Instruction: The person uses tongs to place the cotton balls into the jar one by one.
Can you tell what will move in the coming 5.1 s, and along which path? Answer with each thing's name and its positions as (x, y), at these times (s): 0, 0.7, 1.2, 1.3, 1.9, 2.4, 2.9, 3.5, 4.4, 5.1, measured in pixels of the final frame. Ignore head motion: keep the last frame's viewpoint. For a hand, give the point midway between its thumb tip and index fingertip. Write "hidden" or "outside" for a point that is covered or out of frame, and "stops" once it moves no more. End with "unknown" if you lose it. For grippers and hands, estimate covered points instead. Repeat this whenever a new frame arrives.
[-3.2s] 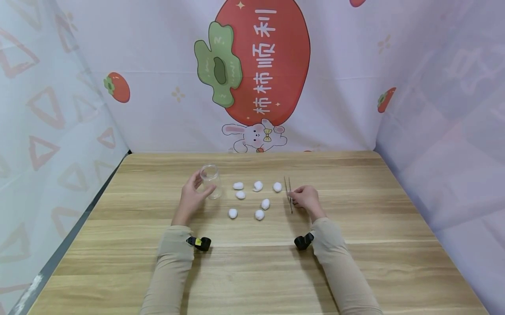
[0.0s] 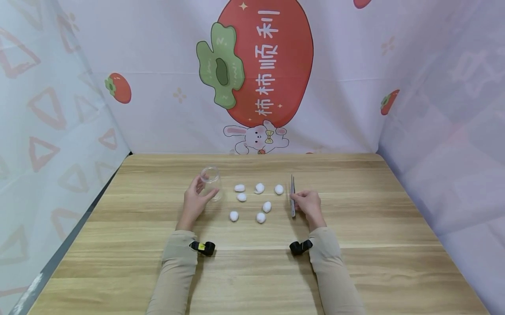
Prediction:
metal tongs: (293, 196) (295, 196) (298, 196) (298, 196) (299, 199) (300, 203) (300, 204) (300, 205) (295, 204) (295, 204)
right hand: (292, 198) (294, 197) (294, 197) (295, 198) (296, 201) (298, 205) (298, 207) (297, 208) (291, 207) (293, 207)

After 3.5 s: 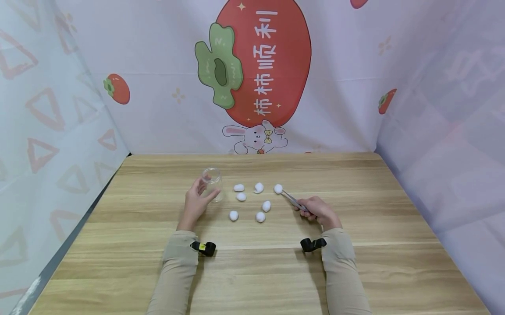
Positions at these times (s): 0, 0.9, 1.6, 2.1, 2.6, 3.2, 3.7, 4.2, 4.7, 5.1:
metal tongs: (299, 204) (294, 203) (294, 203) (299, 204) (299, 203) (295, 203) (295, 203) (293, 200) (290, 198) (287, 195)
white cotton ball: (278, 189) (275, 188) (275, 187) (279, 188) (279, 188) (277, 188) (277, 188) (275, 185) (272, 182) (267, 178)
right hand: (296, 207) (291, 206) (292, 206) (298, 207) (296, 207) (292, 206) (292, 207) (292, 204) (290, 202) (287, 199)

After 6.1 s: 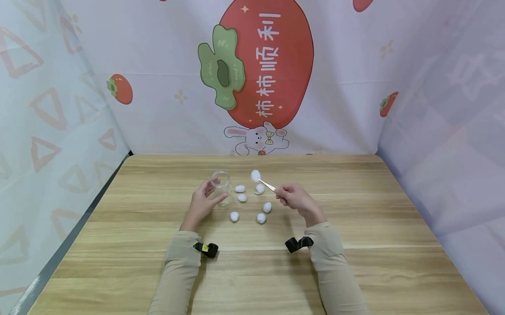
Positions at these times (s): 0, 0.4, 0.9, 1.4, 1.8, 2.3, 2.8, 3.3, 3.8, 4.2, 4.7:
metal tongs: (277, 191) (273, 190) (267, 189) (259, 188) (255, 188) (249, 188) stops
white cotton ball: (256, 176) (250, 175) (245, 175) (237, 175) (231, 175) (225, 175) (222, 175) (222, 175) (227, 198) stops
right hand: (277, 196) (273, 195) (268, 195) (260, 194) (255, 193) (249, 193) (246, 193) (245, 193) (244, 192) (245, 193) (248, 195)

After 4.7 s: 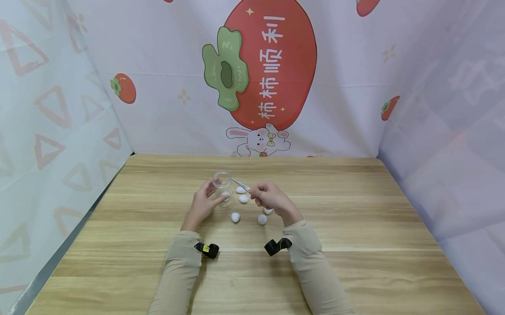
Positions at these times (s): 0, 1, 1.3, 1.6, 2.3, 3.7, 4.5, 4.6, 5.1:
metal tongs: (252, 191) (260, 196) (264, 197) (269, 197) (276, 199) (277, 204) stops
right hand: (250, 196) (261, 203) (265, 203) (269, 204) (274, 205) (278, 209) (275, 206) stops

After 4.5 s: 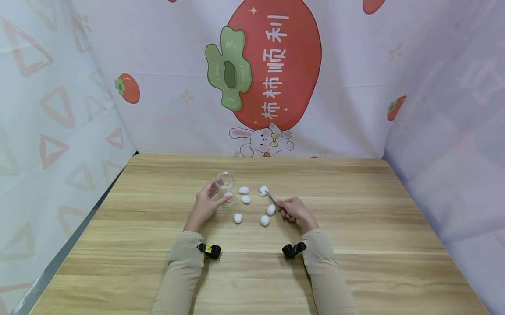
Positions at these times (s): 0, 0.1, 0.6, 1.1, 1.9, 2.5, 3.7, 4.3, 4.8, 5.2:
metal tongs: (279, 205) (279, 205) (278, 204) (278, 204) (281, 202) (281, 200) (277, 198) (273, 195) (271, 194) (267, 192)
white cotton ball: (264, 191) (264, 191) (264, 190) (264, 190) (265, 188) (265, 185) (261, 182) (256, 180) (252, 178) (248, 176)
right hand: (278, 207) (278, 207) (277, 207) (278, 207) (280, 206) (281, 204) (277, 201) (273, 200) (270, 199) (266, 196)

